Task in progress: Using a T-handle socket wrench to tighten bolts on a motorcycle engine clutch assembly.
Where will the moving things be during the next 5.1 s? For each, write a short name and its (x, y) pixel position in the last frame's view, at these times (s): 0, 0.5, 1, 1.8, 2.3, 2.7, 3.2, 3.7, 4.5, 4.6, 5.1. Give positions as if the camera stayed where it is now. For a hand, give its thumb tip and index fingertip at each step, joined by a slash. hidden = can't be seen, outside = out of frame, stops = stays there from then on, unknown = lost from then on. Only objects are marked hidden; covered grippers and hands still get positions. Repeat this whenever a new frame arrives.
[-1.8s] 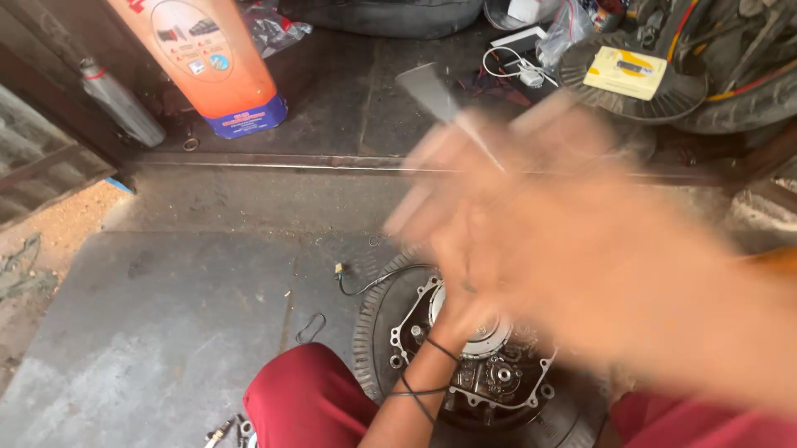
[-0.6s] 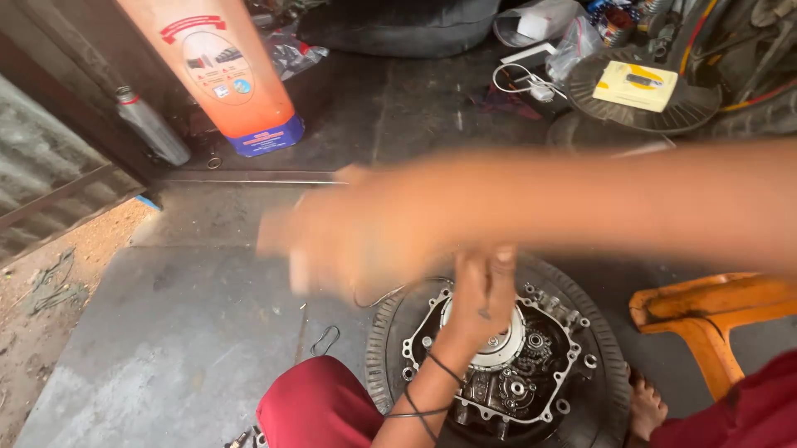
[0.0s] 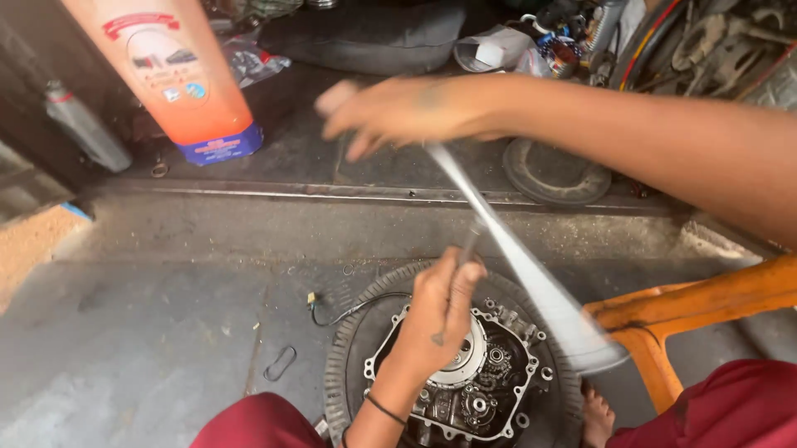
steel T-handle socket wrench: (481, 224) (405, 212) (373, 245) (379, 220) (412, 241) (461, 219) (475, 198) (517, 231) (417, 217) (442, 248) (435, 232)
left hand: (470, 259)/(473, 271) (431, 250)/(442, 254) (451, 267)/(456, 265) (425, 259)/(412, 278) (448, 281)/(460, 267) (461, 276)/(463, 270) (477, 258)/(475, 257) (503, 284)/(492, 275) (449, 265)/(452, 271) (448, 270)/(453, 276) (454, 275)/(452, 261)
right hand: (395, 134)/(376, 107) (469, 131)/(456, 41) (237, 384)/(264, 346) (372, 386)/(293, 291) (314, 361)/(271, 345) (437, 132)/(449, 59) (538, 235)/(523, 169) (574, 108)/(477, 126) (384, 166)/(425, 52) (346, 176)/(388, 67) (474, 249)/(466, 120)

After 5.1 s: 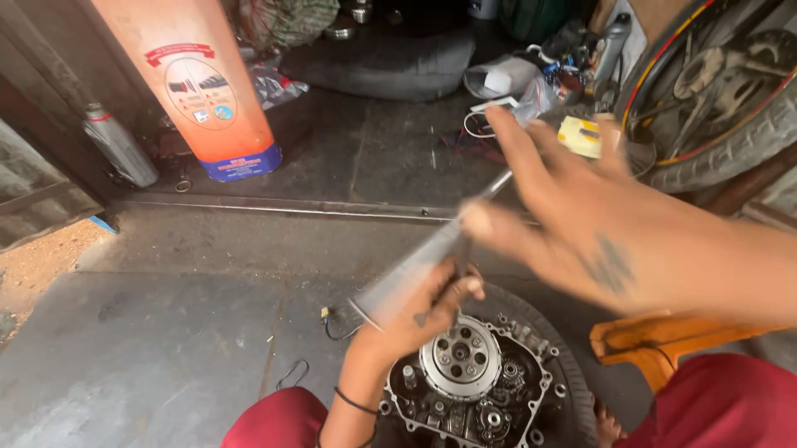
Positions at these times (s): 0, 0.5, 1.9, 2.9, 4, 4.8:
steel T-handle socket wrench: (460, 234) (470, 241) (528, 200) (501, 224) (540, 235) (486, 219)
left hand: (476, 278)/(474, 264) (486, 271)/(485, 281) (504, 284)/(497, 289) (501, 274)/(501, 277) (557, 282)/(540, 296) (515, 273)/(510, 285)
right hand: (500, 247)/(490, 125) (457, 243)/(444, 96) (507, 311)/(454, 124) (725, 254)/(622, 167) (646, 232)/(636, 180) (623, 117)/(592, 101)

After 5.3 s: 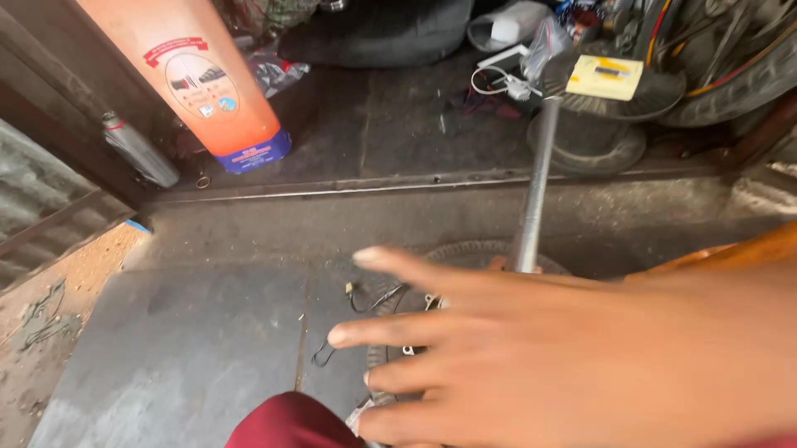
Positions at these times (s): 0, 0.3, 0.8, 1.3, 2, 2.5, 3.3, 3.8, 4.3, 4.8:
steel T-handle socket wrench: (533, 212) (520, 218) (536, 175) (539, 246) (543, 312) (547, 362) (512, 214) (497, 201) (540, 207) (556, 222)
left hand: (547, 270)/(537, 284) (530, 262)/(530, 278) (532, 272)/(521, 288) (525, 300)/(511, 293) (535, 305)/(519, 288) (565, 380)/(534, 367) (514, 273)/(497, 276) (512, 262)/(514, 257) (511, 263)/(511, 262) (535, 280)/(533, 269)
right hand: outside/(382, 424) (595, 354)/(584, 233) (374, 302)/(299, 270) (468, 119)/(459, 98) (430, 424)/(327, 280) (462, 343)/(423, 285) (588, 162)/(596, 120) (525, 261)/(512, 222) (515, 264)/(511, 225) (497, 255)/(499, 219)

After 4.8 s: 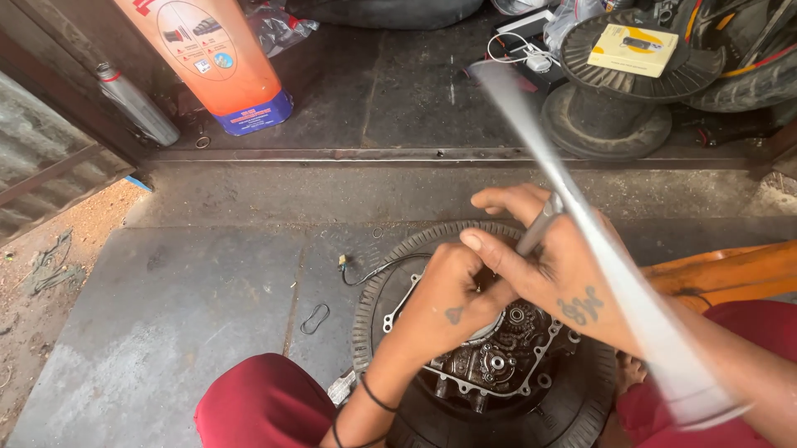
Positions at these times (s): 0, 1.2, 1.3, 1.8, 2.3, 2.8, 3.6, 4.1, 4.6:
steel T-handle socket wrench: (548, 217) (520, 191) (513, 187) (495, 180) (474, 168) (458, 177) (299, 303) (312, 305) (322, 301)
left hand: (517, 280)/(517, 266) (503, 261)/(498, 222) (504, 257)/(499, 222) (482, 254)/(493, 251) (482, 248)/(458, 219) (486, 261)/(493, 249) (298, 319)/(293, 326) (315, 332)/(312, 333) (333, 305)/(323, 300)
right hand: (479, 249)/(487, 208) (438, 218)/(442, 198) (447, 219)/(452, 202) (451, 220)/(447, 204) (447, 216)/(441, 206) (457, 239)/(437, 204) (475, 291)/(462, 264) (508, 310)/(432, 276) (485, 301)/(450, 263)

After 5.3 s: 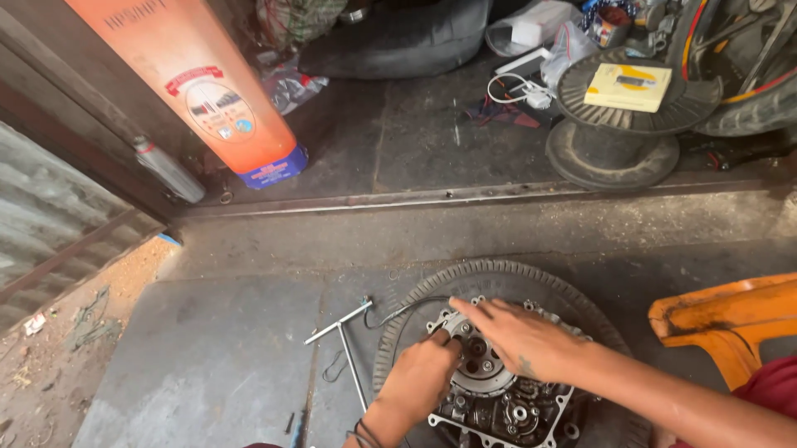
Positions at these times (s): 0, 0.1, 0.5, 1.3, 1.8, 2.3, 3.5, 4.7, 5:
left hand: (448, 369)/(451, 359) (443, 374)/(459, 352) (464, 361)/(455, 366) (459, 365)/(452, 365) (452, 374)/(446, 359) (462, 356)/(451, 348) (447, 377)/(451, 343) (485, 379)/(453, 308) (487, 377)/(458, 301)
right hand: (506, 346)/(458, 301) (492, 337)/(460, 296) (488, 338)/(468, 299) (508, 355)/(461, 303) (517, 350)/(443, 328) (501, 346)/(462, 299) (516, 353)/(441, 309) (521, 350)/(451, 293) (501, 310)/(461, 256)

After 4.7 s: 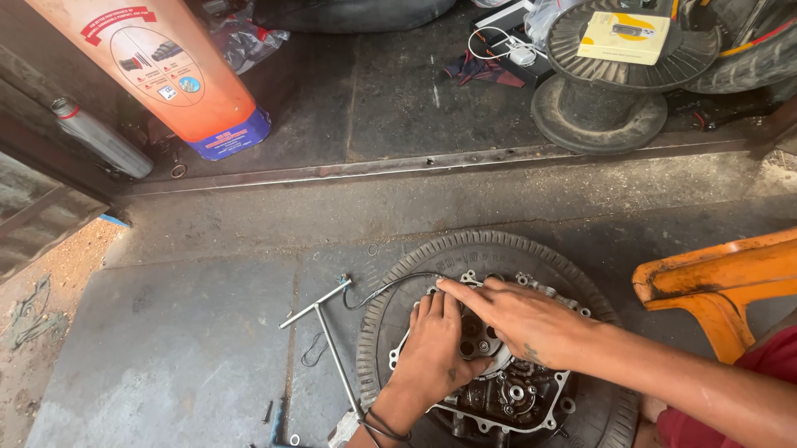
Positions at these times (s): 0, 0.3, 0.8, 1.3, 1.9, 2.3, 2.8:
round clutch lifter plate with holes: (472, 331) (473, 325) (470, 321) (317, 333) (322, 367) (335, 388) (336, 403)
left hand: (487, 366)/(450, 292) (491, 365)/(456, 284) (489, 368)/(455, 291) (343, 344)/(297, 311) (299, 368)/(321, 355) (311, 379)/(333, 376) (313, 391)/(318, 405)
right hand: (526, 334)/(448, 275) (506, 293)/(460, 235) (499, 273)/(481, 194) (525, 320)/(488, 265) (519, 341)/(477, 281) (515, 334)/(476, 291) (510, 345)/(477, 306)

